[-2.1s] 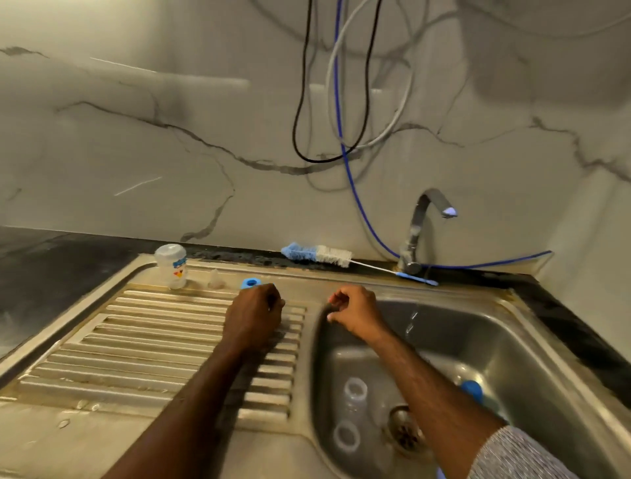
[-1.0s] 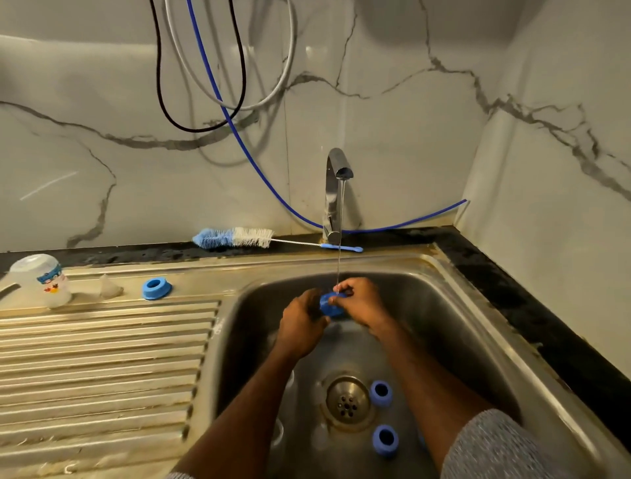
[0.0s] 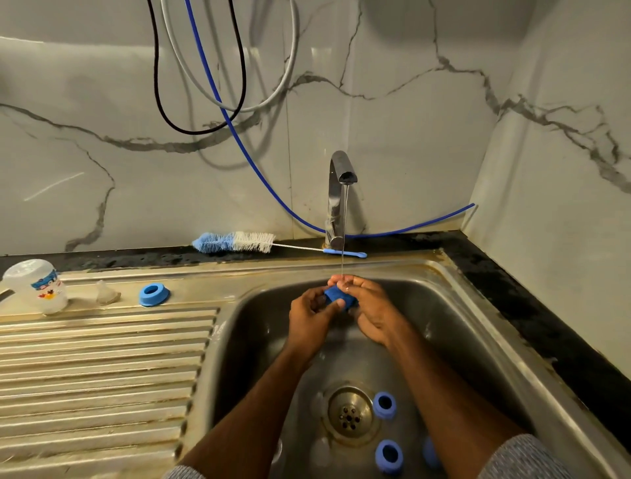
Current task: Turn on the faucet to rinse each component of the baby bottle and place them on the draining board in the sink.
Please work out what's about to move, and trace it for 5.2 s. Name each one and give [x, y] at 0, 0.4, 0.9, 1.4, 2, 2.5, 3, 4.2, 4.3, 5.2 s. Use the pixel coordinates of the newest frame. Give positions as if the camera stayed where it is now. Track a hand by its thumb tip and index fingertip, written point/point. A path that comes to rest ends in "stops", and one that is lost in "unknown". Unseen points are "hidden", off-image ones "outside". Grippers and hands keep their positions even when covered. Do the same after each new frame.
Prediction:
blue dome bottle cap: [340, 297] [341, 299] [334, 291] [348, 295] [340, 285] [340, 295] [338, 293] [337, 314] [337, 325] [341, 321]
left hand: [342, 305]/[334, 290] [340, 305]/[336, 291] [331, 293]/[336, 288] [342, 301]/[344, 297] [322, 288]/[345, 292] [326, 297]/[342, 297] [321, 295]/[344, 299] [311, 314]/[318, 309] stops
right hand: [338, 284]/[331, 280] [342, 281]/[329, 278] [342, 277]/[333, 272] [335, 287]/[335, 282] [328, 289]/[328, 273] [347, 275]/[330, 272] [337, 270]/[326, 277] [331, 330]/[342, 318] [331, 334]/[341, 322] [340, 335]/[346, 314]

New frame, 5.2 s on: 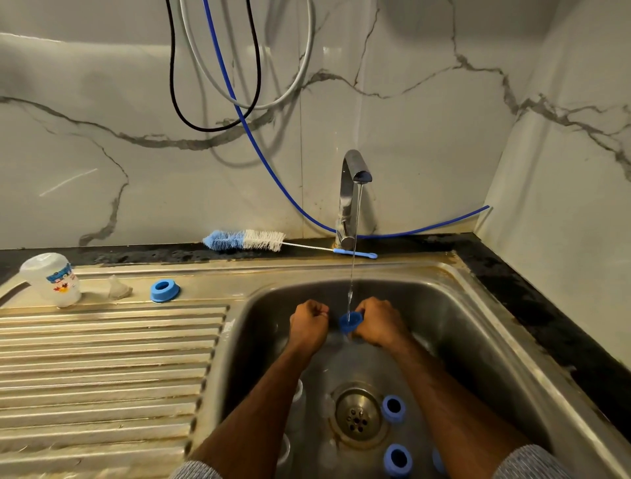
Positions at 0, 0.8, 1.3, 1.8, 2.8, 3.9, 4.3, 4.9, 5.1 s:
blue dome bottle cap: [350, 322] [345, 323] [348, 317] [312, 329] [207, 286] stops
plain clear baby bottle: [298, 398] [298, 398] [298, 398] [298, 398] [298, 398] [346, 303] [350, 299] [346, 299] [337, 301]
left hand: [322, 317]/[330, 312] [321, 315]/[328, 310] [322, 316]/[327, 311] [270, 304]/[275, 303] [195, 306]/[196, 307] [345, 322]/[337, 299] [328, 298]/[357, 315] [334, 287]/[356, 304] [324, 284]/[355, 319]
right hand: [348, 336]/[355, 315] [341, 327]/[346, 319] [344, 334]/[346, 306] [311, 343]/[305, 312] [242, 301]/[239, 281] [359, 285]/[355, 288] [339, 296]/[342, 287] [342, 279]/[333, 287] [349, 274]/[329, 282]

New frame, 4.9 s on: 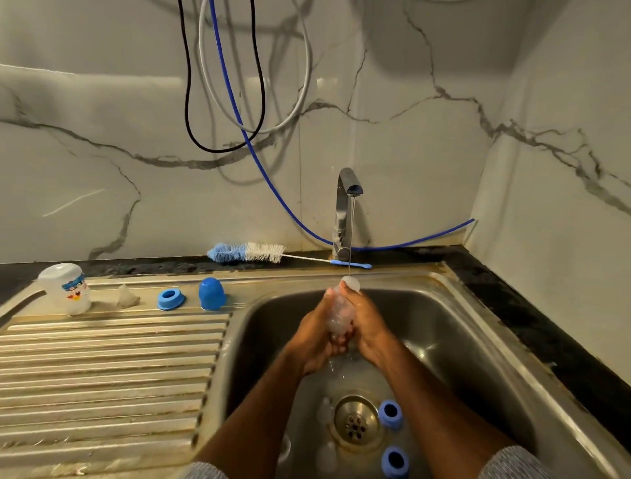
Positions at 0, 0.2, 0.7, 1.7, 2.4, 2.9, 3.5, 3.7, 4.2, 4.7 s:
plain clear baby bottle: [343, 306] [334, 307] [340, 313] [355, 304] [342, 302] [350, 300] [343, 333] [339, 343] [337, 327] [340, 320]
left hand: [331, 294]/[352, 310] [322, 290]/[351, 322] [328, 293]/[348, 321] [350, 316]/[349, 290] [327, 296]/[335, 315] [350, 319]/[337, 305] [328, 360]/[319, 319] [332, 365]/[321, 324] [344, 334]/[329, 318] [338, 316]/[341, 313]
right hand: [338, 285]/[330, 295] [345, 280]/[327, 289] [341, 283]/[331, 291] [373, 306]/[349, 324] [352, 288]/[352, 286] [343, 293]/[358, 286] [335, 324]/[341, 316] [332, 325]/[339, 326] [334, 302]/[340, 308] [345, 297]/[345, 299]

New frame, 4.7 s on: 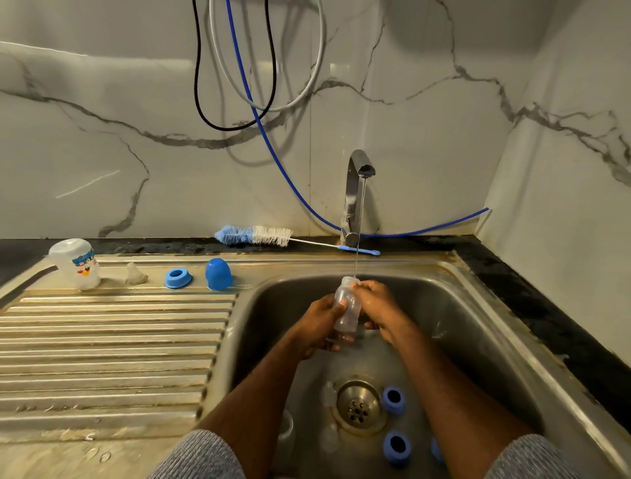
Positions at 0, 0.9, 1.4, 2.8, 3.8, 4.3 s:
plain clear baby bottle: [346, 305] [349, 321] [348, 324] [351, 322] [344, 327] [323, 322]
left hand: [344, 301]/[347, 299] [336, 346]/[331, 318] [346, 333]/[340, 320] [348, 345]/[338, 313] [309, 321]/[305, 309] [264, 324]/[259, 316]
right hand: [352, 283]/[352, 285] [340, 315]/[343, 308] [340, 320]/[341, 300] [342, 310]/[348, 300] [338, 342]/[353, 311] [314, 335]/[312, 307]

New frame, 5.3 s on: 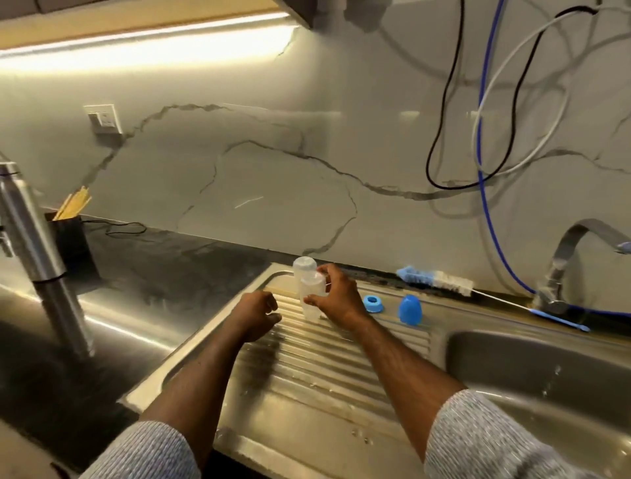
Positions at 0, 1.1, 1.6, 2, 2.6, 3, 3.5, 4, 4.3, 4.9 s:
plain clear baby bottle: [313, 294] [284, 303] stops
clear silicone bottle nipple: [520, 471] [520, 471] [520, 471] [519, 468] [538, 381] [543, 380] [545, 372] [548, 366] [549, 368] [559, 367]
left hand: [279, 315]/[275, 308] [340, 319]/[343, 318] [521, 370]/[518, 364] [500, 378]/[503, 381] [539, 403]/[524, 375] [548, 383]/[532, 371] [553, 377]/[550, 366] [555, 374]/[551, 361] [556, 376]/[553, 364] [566, 374]/[567, 373]
right hand: [304, 301]/[318, 273] [384, 338]/[384, 325] [553, 444]/[532, 419] [528, 466]/[515, 457] [554, 381]/[547, 380] [555, 376]/[549, 372] [558, 373]/[549, 362] [556, 369]/[553, 363] [556, 364]/[551, 359] [547, 370]/[546, 360]

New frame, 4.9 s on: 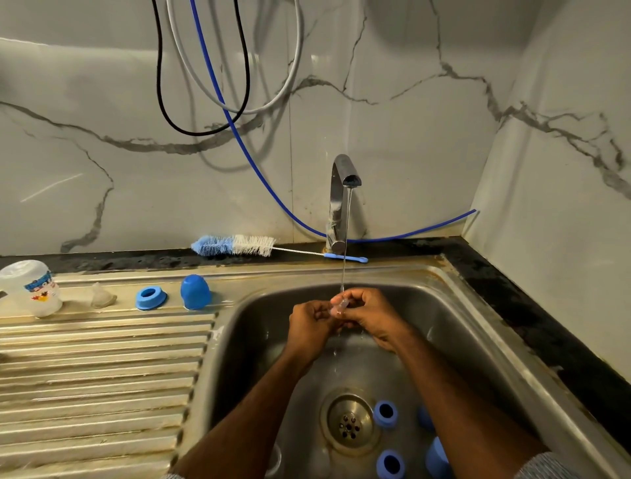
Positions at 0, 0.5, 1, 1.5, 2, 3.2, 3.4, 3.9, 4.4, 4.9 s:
clear silicone bottle nipple: [340, 307] [337, 307] [334, 297] [333, 305] [335, 308] [339, 299] [341, 298] [338, 303] [343, 310] [337, 322]
left hand: [344, 312]/[346, 310] [336, 304]/[347, 311] [327, 299]/[337, 300] [329, 309]/[339, 309] [336, 311]/[340, 308] [340, 310]/[339, 292] [340, 308]/[342, 297] [339, 311]/[339, 301] [323, 309]/[330, 309] [319, 324]/[328, 318]
right hand: [332, 313]/[331, 304] [335, 300]/[329, 296] [337, 290]/[332, 292] [332, 298]/[326, 294] [332, 299]/[328, 298] [338, 286]/[337, 296] [342, 285]/[342, 300] [339, 305]/[330, 298] [338, 319]/[339, 312] [333, 321]/[333, 323]

